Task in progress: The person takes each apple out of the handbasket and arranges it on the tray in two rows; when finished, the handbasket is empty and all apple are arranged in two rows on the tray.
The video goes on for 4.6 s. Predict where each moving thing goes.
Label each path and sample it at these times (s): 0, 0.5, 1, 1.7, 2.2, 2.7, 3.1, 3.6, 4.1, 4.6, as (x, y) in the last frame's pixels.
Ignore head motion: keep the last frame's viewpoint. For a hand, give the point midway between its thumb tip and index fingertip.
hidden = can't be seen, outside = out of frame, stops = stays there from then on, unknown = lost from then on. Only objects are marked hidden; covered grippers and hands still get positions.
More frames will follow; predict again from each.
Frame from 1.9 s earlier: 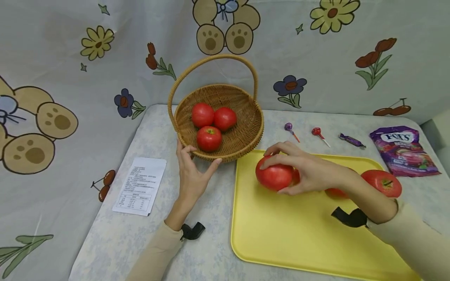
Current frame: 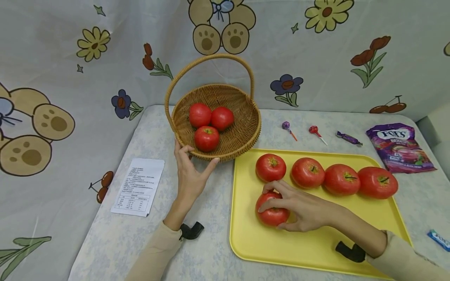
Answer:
right hand: (272, 222) (271, 221) (265, 187) (226, 139) (216, 137) (206, 141) (205, 143) (207, 144) (207, 145) (213, 139)

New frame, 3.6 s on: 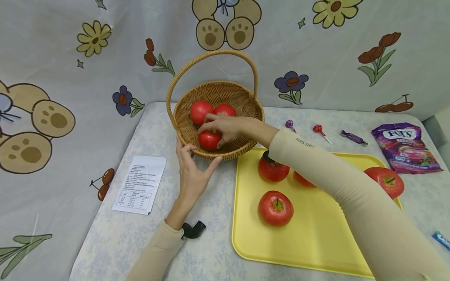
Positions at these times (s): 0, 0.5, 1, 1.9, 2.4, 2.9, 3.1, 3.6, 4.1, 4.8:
red apple: (210, 138) (211, 139) (218, 134) (272, 138) (311, 171) (321, 200) (319, 205) (316, 209) stops
right hand: (210, 142) (210, 143) (216, 138) (274, 144) (313, 179) (320, 208) (318, 213) (313, 218) (308, 221) (309, 210)

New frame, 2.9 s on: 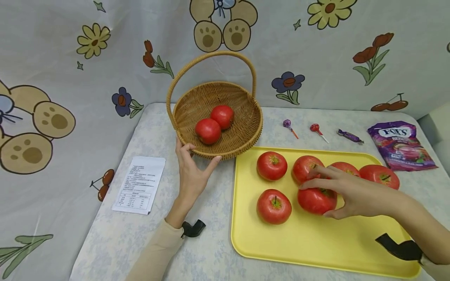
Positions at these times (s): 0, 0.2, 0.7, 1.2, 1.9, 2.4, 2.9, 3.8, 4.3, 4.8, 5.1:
red apple: (317, 197) (316, 202) (313, 206) stops
right hand: (317, 205) (314, 210) (310, 215) (306, 218) (306, 207) (284, 167) (241, 138) (205, 133) (205, 138) (206, 139) (205, 135)

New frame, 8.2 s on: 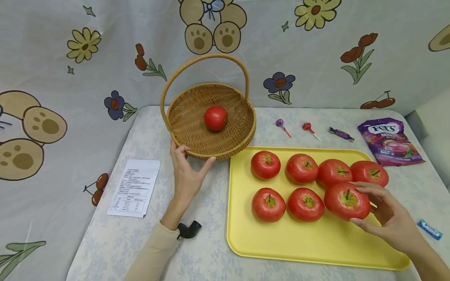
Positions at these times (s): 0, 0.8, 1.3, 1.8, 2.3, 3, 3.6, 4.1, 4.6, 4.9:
red apple: (347, 201) (344, 205) (342, 208) (329, 204) stops
right hand: (360, 203) (357, 208) (356, 210) (361, 206) (338, 181) (264, 140) (225, 123) (216, 120) (214, 125) (214, 125)

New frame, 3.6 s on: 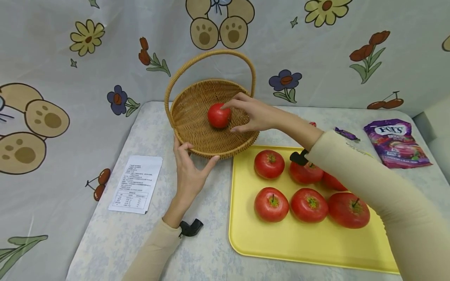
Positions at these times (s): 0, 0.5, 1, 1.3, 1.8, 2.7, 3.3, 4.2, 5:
red apple: (219, 116) (218, 115) (216, 117) (218, 119) (217, 122) (221, 115) (250, 108) (342, 148) (395, 208)
right hand: (230, 121) (220, 118) (218, 123) (218, 122) (218, 124) (219, 116) (251, 108) (349, 151) (401, 205)

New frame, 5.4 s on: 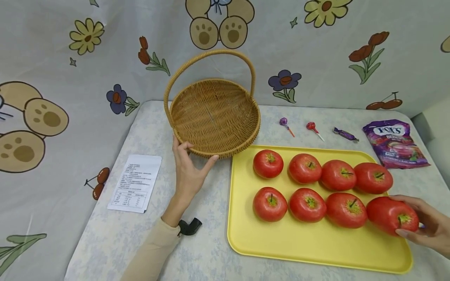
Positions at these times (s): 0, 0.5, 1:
right hand: (395, 215) (388, 213) (386, 209)

